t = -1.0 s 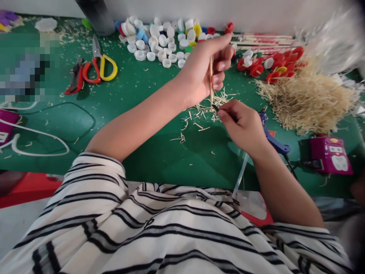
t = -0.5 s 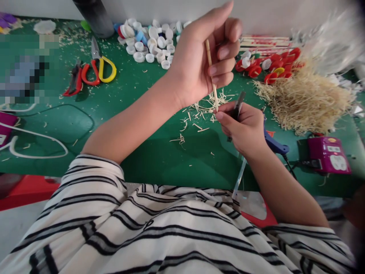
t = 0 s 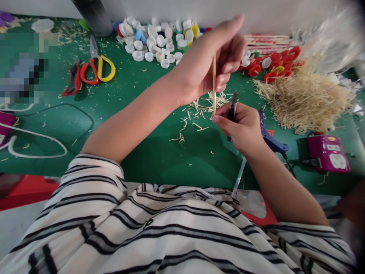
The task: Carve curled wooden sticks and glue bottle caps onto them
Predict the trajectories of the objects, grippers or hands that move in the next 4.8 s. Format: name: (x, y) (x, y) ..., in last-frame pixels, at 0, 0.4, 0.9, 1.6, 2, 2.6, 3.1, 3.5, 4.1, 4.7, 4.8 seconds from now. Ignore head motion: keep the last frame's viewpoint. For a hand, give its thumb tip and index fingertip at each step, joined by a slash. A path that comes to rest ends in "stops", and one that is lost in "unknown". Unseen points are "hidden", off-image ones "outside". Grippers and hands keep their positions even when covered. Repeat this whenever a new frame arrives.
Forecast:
thin wooden stick: (214, 84) (207, 100) (202, 101) (202, 96) (205, 101) (205, 103) (204, 102) (202, 101) (203, 100) (202, 105) (202, 104)
small black craft knife: (233, 113) (222, 118) (215, 120) (218, 122) (218, 120) (215, 118) (211, 117) (210, 117) (211, 114) (211, 122) (211, 121)
left hand: (263, 88)/(225, 106) (229, 78)/(199, 83) (208, 108)/(198, 108) (207, 102)/(201, 102) (219, 93)/(206, 104) (217, 91)/(202, 103) (212, 86)/(196, 91) (206, 85)/(192, 88) (209, 86)/(196, 93) (213, 86)/(202, 100) (212, 84)/(201, 98)
right hand: (210, 117)/(216, 117) (204, 125)/(209, 124) (211, 126)/(205, 116) (210, 123)/(204, 119) (211, 122)/(207, 118) (210, 117)/(208, 114) (211, 119)/(207, 113) (212, 121)/(207, 113) (210, 118)/(208, 111) (212, 126)/(207, 120) (212, 123)/(208, 119)

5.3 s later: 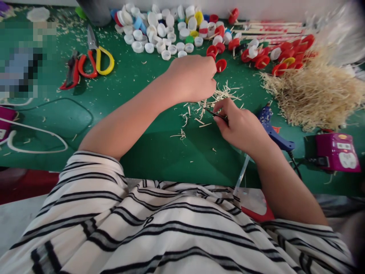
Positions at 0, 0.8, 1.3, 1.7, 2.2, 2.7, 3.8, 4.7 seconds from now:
right hand: (218, 119)/(213, 110) (215, 115)/(211, 115) (215, 116)/(212, 116) (216, 119)/(212, 117) (216, 118)/(212, 118) (214, 116)/(212, 116) stops

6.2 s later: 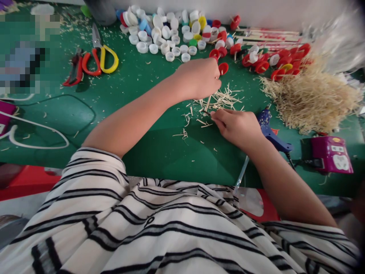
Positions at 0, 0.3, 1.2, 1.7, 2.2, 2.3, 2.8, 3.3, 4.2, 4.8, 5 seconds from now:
small black craft knife: (216, 116) (216, 119) (216, 118) (222, 105) (221, 109) (221, 110) (220, 106) (216, 114) (214, 116) (217, 110) (213, 118)
left hand: (215, 89)/(208, 93) (214, 89)/(206, 86) (216, 90)/(205, 91) (218, 92)/(207, 96) (217, 94)/(205, 92) (217, 94)/(204, 92) (213, 93)/(204, 84) (211, 92)/(204, 84) (210, 90)/(204, 89) (209, 94)/(206, 90) (210, 94)/(206, 90)
right hand: (215, 117)/(213, 117) (216, 120)/(214, 120) (215, 120)/(213, 121) (219, 104)/(220, 113) (220, 110)/(217, 113) (218, 113)/(215, 115) (218, 106)/(216, 112) (215, 114)/(213, 115) (214, 115)/(212, 117) (216, 111)/(213, 114) (212, 116)/(211, 117)

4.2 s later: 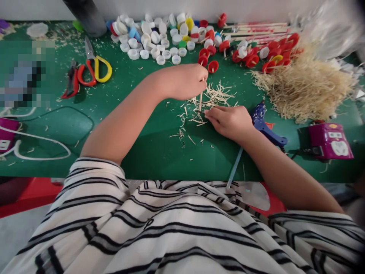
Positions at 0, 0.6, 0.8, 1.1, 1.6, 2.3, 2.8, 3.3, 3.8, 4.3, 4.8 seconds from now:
small black craft knife: (209, 114) (211, 108) (208, 116) (211, 109) (210, 111) (213, 106) (210, 115) (209, 116) (212, 108) (211, 108) (209, 115)

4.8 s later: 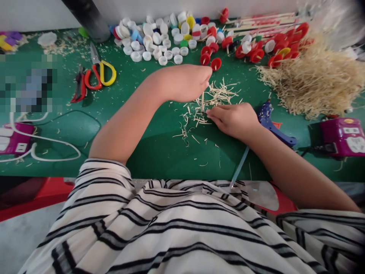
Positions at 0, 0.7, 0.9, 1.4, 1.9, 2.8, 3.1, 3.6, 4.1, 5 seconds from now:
small black craft knife: (212, 114) (212, 113) (213, 106) (211, 114) (214, 106) (212, 111) (215, 110) (218, 106) (215, 105) (214, 108)
right hand: (210, 113)/(209, 114) (211, 112)/(210, 113) (212, 109)/(210, 111) (211, 112)/(209, 113) (212, 108)/(209, 109) (211, 111)/(208, 110) (212, 113)/(211, 113) (213, 108)/(212, 104) (209, 108)/(212, 111) (209, 109)/(213, 111)

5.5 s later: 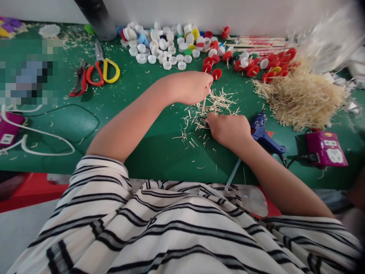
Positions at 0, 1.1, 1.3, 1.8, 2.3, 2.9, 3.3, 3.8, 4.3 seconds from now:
thin wooden stick: (205, 101) (213, 100) (212, 100) (208, 104) (207, 102) (207, 103) (208, 101) (213, 89) (215, 88)
small black craft knife: (212, 122) (215, 112) (214, 112) (210, 121) (212, 122) (213, 124) (219, 120) (221, 113) (223, 109)
left hand: (207, 95)/(203, 99) (211, 103)/(206, 105) (210, 102)/(204, 104) (210, 104)/(201, 104) (214, 99)/(203, 101) (212, 99)/(202, 101) (212, 98)/(202, 101) (218, 83)/(206, 89) (221, 80)/(208, 87)
right hand: (209, 121)/(212, 123) (212, 112)/(213, 114) (211, 112)/(212, 116) (207, 119)/(210, 122) (209, 121)/(212, 125) (211, 122)/(214, 126) (213, 119)/(215, 122) (209, 114)/(211, 115) (209, 113)/(211, 115)

